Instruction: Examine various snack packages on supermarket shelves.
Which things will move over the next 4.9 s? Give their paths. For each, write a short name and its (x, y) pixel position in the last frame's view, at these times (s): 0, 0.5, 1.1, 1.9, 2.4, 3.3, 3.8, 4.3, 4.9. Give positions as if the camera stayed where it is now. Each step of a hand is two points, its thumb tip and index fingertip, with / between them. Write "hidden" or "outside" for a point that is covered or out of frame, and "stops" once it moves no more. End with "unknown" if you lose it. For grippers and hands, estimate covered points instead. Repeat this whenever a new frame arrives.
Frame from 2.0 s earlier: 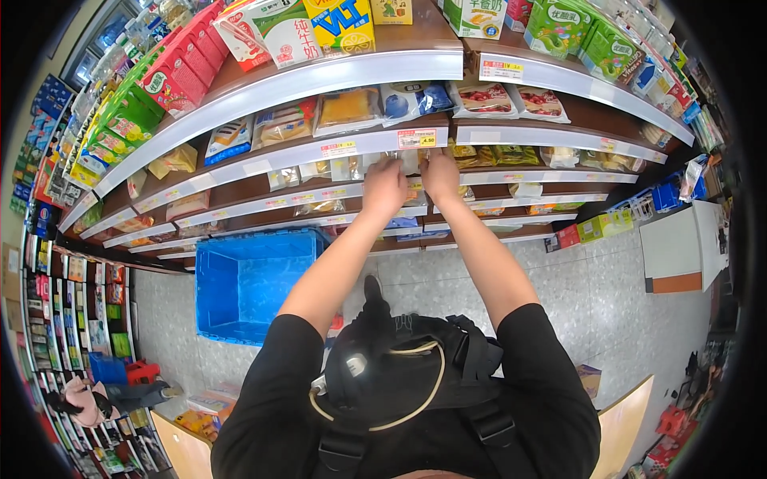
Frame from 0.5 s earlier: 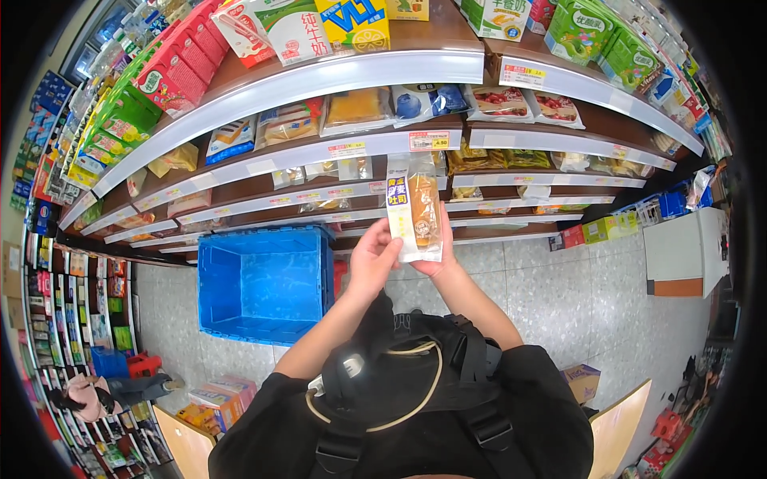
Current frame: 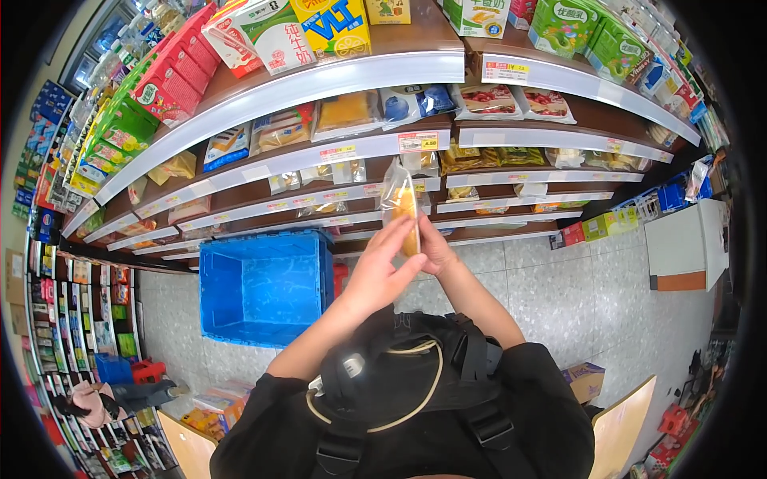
golden toast packet with white label: (401, 206) (388, 210) (373, 221) (385, 170) stops
long cheese bread packet: (349, 171) (349, 171) (349, 171) hidden hidden (351, 199) (392, 221) (404, 217) (373, 207)
left hand: (417, 260)/(413, 223) (370, 221)/(368, 203) (343, 211)/(380, 205) (376, 156)/(367, 144) (359, 154)/(349, 144) (340, 202)/(345, 203) (370, 266)/(368, 268) (407, 267)/(405, 246) (356, 227)/(369, 215)
right hand: (425, 212)/(397, 202) (412, 234)/(403, 200) (405, 236)/(412, 213) (401, 153)/(402, 148) (395, 152)/(395, 143) (378, 187)/(373, 188) (410, 204)/(374, 212) (417, 213)/(388, 214) (380, 256)/(390, 215)

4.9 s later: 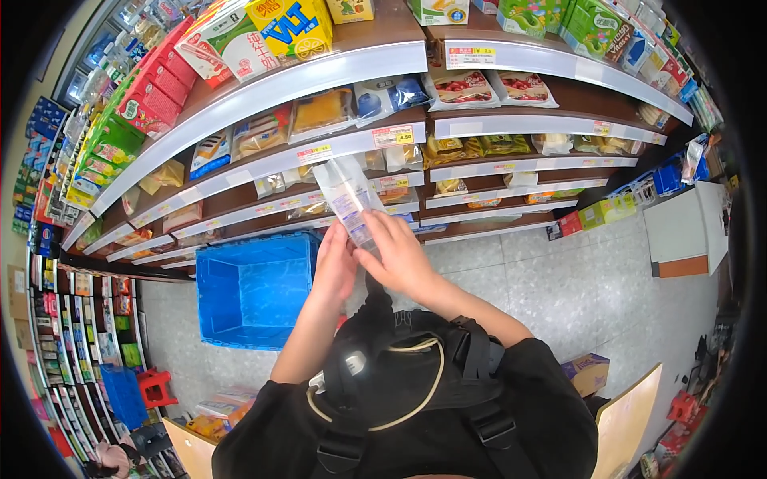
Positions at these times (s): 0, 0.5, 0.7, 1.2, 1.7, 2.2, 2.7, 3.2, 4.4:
long cheese bread packet: (351, 204) (342, 207) (341, 221) (341, 222) (340, 226) (339, 227) (340, 225) (333, 186) (328, 172)
left hand: (338, 225)/(352, 213) (326, 216)/(347, 210) (323, 217)/(352, 209) (331, 218)/(361, 207) (326, 215)/(344, 201) (333, 215)/(344, 208) (337, 215)/(337, 204) (326, 177)/(326, 175) (285, 153)/(282, 147)
right hand: (362, 253)/(370, 211) (344, 261)/(344, 232) (363, 232)/(365, 210) (350, 242)/(360, 202) (346, 243)/(353, 207) (351, 237)/(358, 208) (363, 223)/(364, 223) (346, 156)/(347, 153) (344, 155)/(347, 145)

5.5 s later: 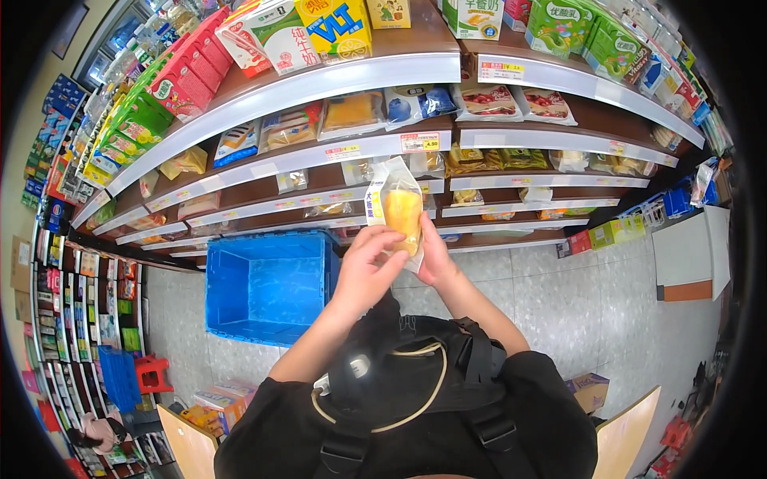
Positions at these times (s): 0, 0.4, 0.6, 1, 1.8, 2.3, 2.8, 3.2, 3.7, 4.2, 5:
yellow cake in white and clear packet: (395, 212) (390, 212) (380, 214) (365, 242) (364, 245) (355, 238) (331, 197) (322, 179) stops
long cheese bread packet: (291, 181) (291, 181) (291, 181) (291, 181) (291, 181) (291, 181) (291, 181) (291, 185) (291, 189) (290, 193) (348, 228)
left hand: (399, 256)/(397, 235) (396, 244)/(378, 211) (366, 228)/(366, 211) (341, 226)/(365, 216) (349, 227)/(373, 220) (353, 228)/(367, 226) (325, 205)/(320, 194) (312, 159)/(306, 149) (291, 168)/(289, 159) (283, 182)/(284, 175) (339, 261)/(328, 250)
right hand: (424, 212)/(392, 210) (425, 218)/(408, 203) (413, 229)/(404, 210) (397, 240)/(393, 225) (388, 227)/(390, 217) (380, 241)/(379, 243) (346, 189)/(346, 192) (337, 161)/(336, 150) (347, 171)/(347, 151) (346, 180)/(350, 167) (375, 223)/(344, 225)

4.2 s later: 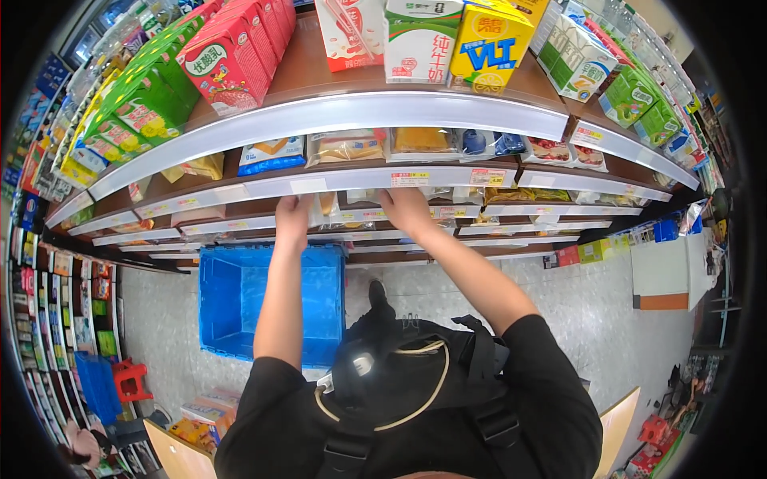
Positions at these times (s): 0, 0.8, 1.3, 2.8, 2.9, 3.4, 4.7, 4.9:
long cheese bread packet: (322, 206) (404, 256) (386, 239) (356, 254) (354, 255) (330, 223) (342, 197) (342, 197)
left hand: (311, 192)/(311, 183) (390, 289)/(381, 279) (389, 269)/(376, 247) (342, 246)/(359, 240) (343, 246)/(352, 238) (317, 210)/(322, 208) (363, 256)/(352, 243) (376, 271)/(371, 259)
right hand: (384, 196)/(386, 181) (423, 249)/(389, 248) (394, 276)/(401, 243) (371, 260)/(373, 257) (369, 255)/(370, 256) (342, 197)/(343, 206) (593, 455)/(596, 458) (528, 333)/(518, 315)

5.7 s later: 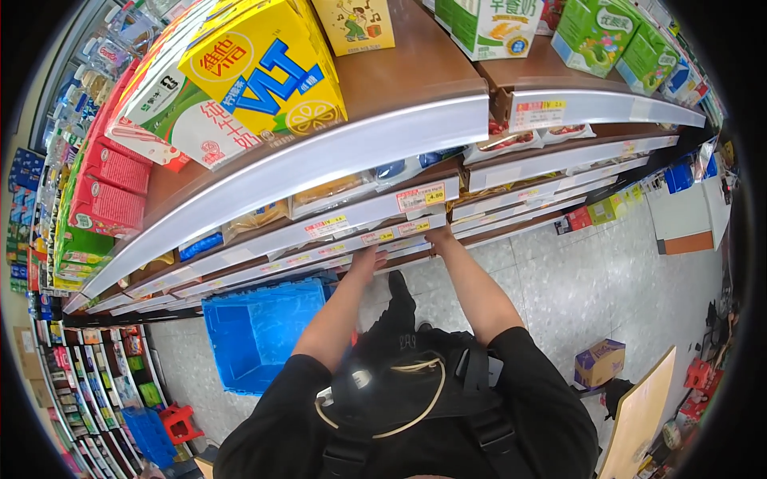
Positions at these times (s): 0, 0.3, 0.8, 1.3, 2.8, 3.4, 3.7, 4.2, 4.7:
swirl bread in clear bag with orange label: (406, 252) (407, 252) (407, 276) (407, 299) (356, 285) (394, 299) (411, 298) (440, 256) (427, 293)
left hand: (378, 239)/(376, 237) (382, 281)/(378, 256) (370, 291)/(379, 278) (372, 317)/(380, 308) (304, 311)/(321, 276) (351, 304)/(362, 261) (335, 265)/(368, 254) (364, 285)/(353, 254) (371, 300)/(396, 296)
right hand: (418, 217)/(423, 206) (432, 243)/(428, 238) (445, 280)/(437, 276) (473, 290)/(455, 284) (443, 269)/(439, 239) (448, 287)/(430, 280) (449, 291)/(446, 267) (467, 265)/(456, 247) (455, 290)/(439, 276)

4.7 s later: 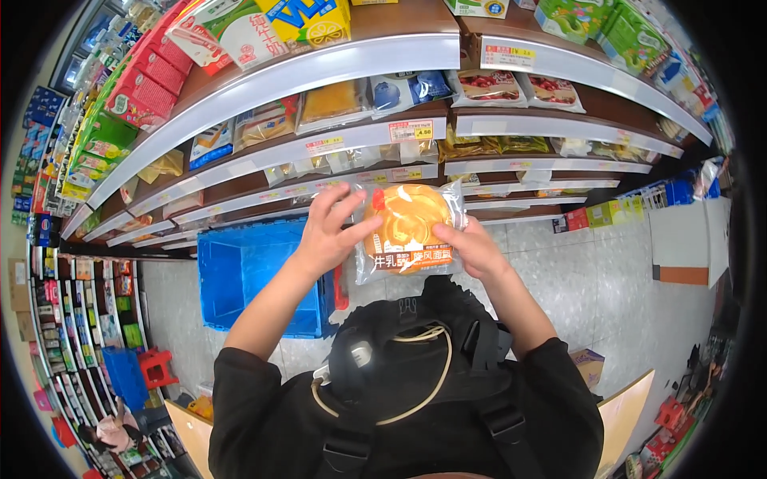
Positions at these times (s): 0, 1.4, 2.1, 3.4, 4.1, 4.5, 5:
swirl bread in clear bag with orange label: (410, 228) (379, 252) (399, 201) hidden hidden hidden hidden
round yellow bun in clear bag: hidden (302, 200) hidden (332, 198) (340, 230) (347, 206) (344, 217)
left hand: (357, 225)/(380, 218) (346, 269)/(340, 249) (378, 194)/(376, 188) (310, 195)/(308, 195) (319, 254)/(321, 253) (300, 227)/(289, 215) (317, 236)/(321, 233)
right hand: (436, 226)/(424, 215) (401, 264)/(401, 256) (407, 188)/(412, 174) (414, 216)/(422, 201) (358, 231)/(359, 217) (366, 209)/(367, 191) (365, 206)/(375, 188)

